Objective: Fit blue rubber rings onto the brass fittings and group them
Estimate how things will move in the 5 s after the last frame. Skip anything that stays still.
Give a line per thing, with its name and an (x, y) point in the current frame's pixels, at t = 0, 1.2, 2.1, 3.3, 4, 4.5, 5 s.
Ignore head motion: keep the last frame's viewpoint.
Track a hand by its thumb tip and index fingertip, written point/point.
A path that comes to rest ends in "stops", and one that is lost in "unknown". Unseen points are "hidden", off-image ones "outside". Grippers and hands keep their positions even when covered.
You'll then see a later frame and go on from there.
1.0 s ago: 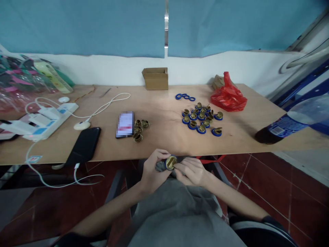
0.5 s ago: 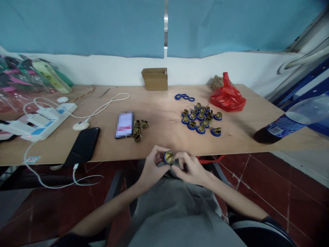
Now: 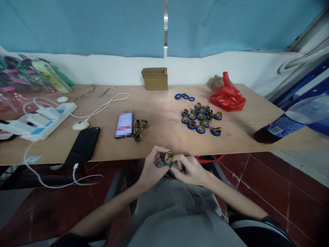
brass fitting with blue ring: (169, 158) (168, 157) (169, 158) (179, 150) (211, 130) stops
brass fitting: (137, 137) (137, 137) (137, 137) (137, 137) (137, 137) (137, 137) (164, 144)
left hand: (170, 164)/(168, 154) (171, 162)/(166, 153) (171, 164)/(168, 154) (172, 162)/(174, 147) (169, 158)/(173, 156) (142, 139)/(138, 132) (162, 149)/(160, 135)
right hand: (173, 169)/(172, 163) (171, 171)/(173, 168) (171, 171)/(170, 165) (181, 153)/(179, 152) (212, 132)/(213, 128) (195, 139)/(193, 139) (182, 100)/(181, 96)

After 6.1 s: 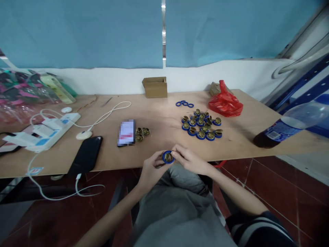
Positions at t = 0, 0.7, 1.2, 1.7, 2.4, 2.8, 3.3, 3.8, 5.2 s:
brass fitting: (168, 157) (174, 159) (175, 165) (176, 166) (174, 166) (174, 165) (176, 163) (174, 162) (167, 160)
blue rubber ring: (168, 156) (173, 157) (174, 164) (175, 164) (174, 164) (174, 164) (175, 162) (173, 160) (167, 161)
left hand: (172, 163)/(169, 153) (170, 160)/(173, 150) (171, 166)/(171, 154) (173, 167)/(169, 162) (171, 164)/(165, 165) (172, 164)/(168, 160) (173, 166)/(172, 152) stops
right hand: (171, 154)/(174, 159) (177, 155)/(184, 162) (180, 160)/(182, 164) (179, 161)/(183, 167) (178, 161)/(182, 168) (178, 162)/(183, 168) (180, 158)/(180, 164) (178, 162)/(176, 162) (177, 166)/(172, 161)

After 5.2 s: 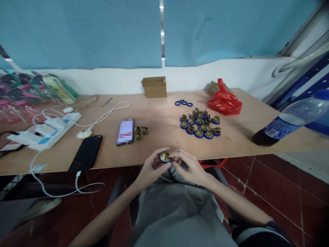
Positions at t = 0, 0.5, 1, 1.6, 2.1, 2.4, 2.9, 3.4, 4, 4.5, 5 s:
right hand: (174, 163)/(169, 158) (176, 158)/(173, 157) (175, 158)/(172, 157) (190, 113)/(187, 112) (184, 116)/(187, 116) unknown

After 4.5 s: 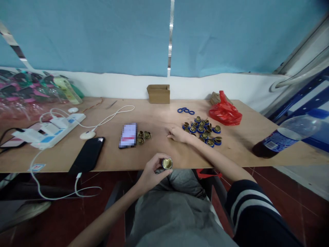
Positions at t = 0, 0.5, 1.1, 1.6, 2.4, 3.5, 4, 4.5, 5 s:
brass fitting: (167, 163) (167, 163) (167, 164) (167, 163) (168, 162) (174, 169) stops
blue rubber ring: (166, 163) (166, 163) (165, 164) (165, 163) (166, 162) (173, 169) stops
left hand: (171, 171)/(169, 161) (171, 171)/(169, 161) (171, 170)/(169, 161) (171, 170)/(169, 161) (171, 170)/(166, 157) (176, 179)/(175, 164) (170, 170)/(176, 164) (171, 172)/(178, 170) (171, 171)/(176, 168)
right hand: (168, 136)/(168, 135) (168, 136)/(169, 136) (166, 143)/(170, 140) (166, 143)/(170, 139) (168, 144)/(174, 149) (178, 173)/(181, 174) (177, 176)/(178, 179) (177, 177)/(176, 180) (177, 176)/(174, 177)

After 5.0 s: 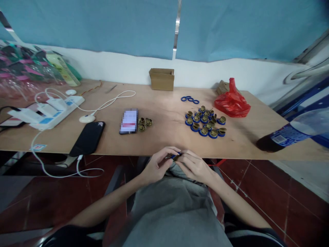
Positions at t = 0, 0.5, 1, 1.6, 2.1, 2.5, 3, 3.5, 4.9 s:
brass fitting: (176, 157) (178, 163) (171, 157) (174, 154) (202, 137) stops
blue rubber ring: (175, 157) (177, 159) (171, 157) (172, 154) (201, 139) stops
brass fitting: (142, 128) (142, 128) (142, 128) (142, 128) (142, 128) (142, 128) (142, 127) (156, 141) (174, 158)
blue rubber ring: (184, 99) (184, 99) (184, 99) (184, 99) (184, 99) (184, 99) (184, 99) (184, 99) (178, 158)
left hand: (173, 159)/(178, 156) (175, 162)/(181, 156) (173, 162)/(174, 151) (171, 158)/(173, 140) (171, 157)/(174, 150) (171, 158)/(175, 151) (146, 132)/(143, 123) (159, 143)/(160, 136) (180, 167)/(178, 156)
right hand: (179, 164)/(175, 164) (180, 159)/(184, 160) (182, 161)/(181, 157) (174, 157)/(173, 153) (209, 134)/(207, 133) (183, 152)/(179, 143) (183, 150)/(179, 144) (191, 103)/(189, 102) (180, 153)/(175, 154)

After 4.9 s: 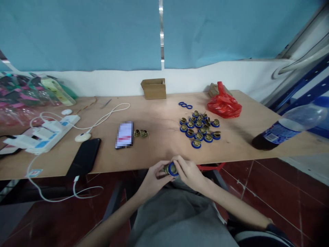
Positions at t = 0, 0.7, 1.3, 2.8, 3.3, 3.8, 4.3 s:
brass fitting: (169, 169) (170, 177) (171, 175) (172, 174) (170, 172) (171, 175) (172, 177)
blue rubber ring: (174, 168) (174, 175) (171, 172) (172, 172) (170, 170) (171, 171) (172, 174)
left hand: (176, 177)/(174, 166) (175, 182)/(179, 171) (170, 176)/(172, 165) (173, 176)/(174, 168) (171, 176)/(173, 166) (170, 176)/(173, 166) (170, 175)/(174, 173)
right hand: (175, 163)/(171, 164) (176, 170)/(172, 171) (177, 173)/(167, 163) (175, 169)/(174, 173) (174, 174)/(170, 172) (175, 173)/(172, 172) (176, 172)/(175, 175)

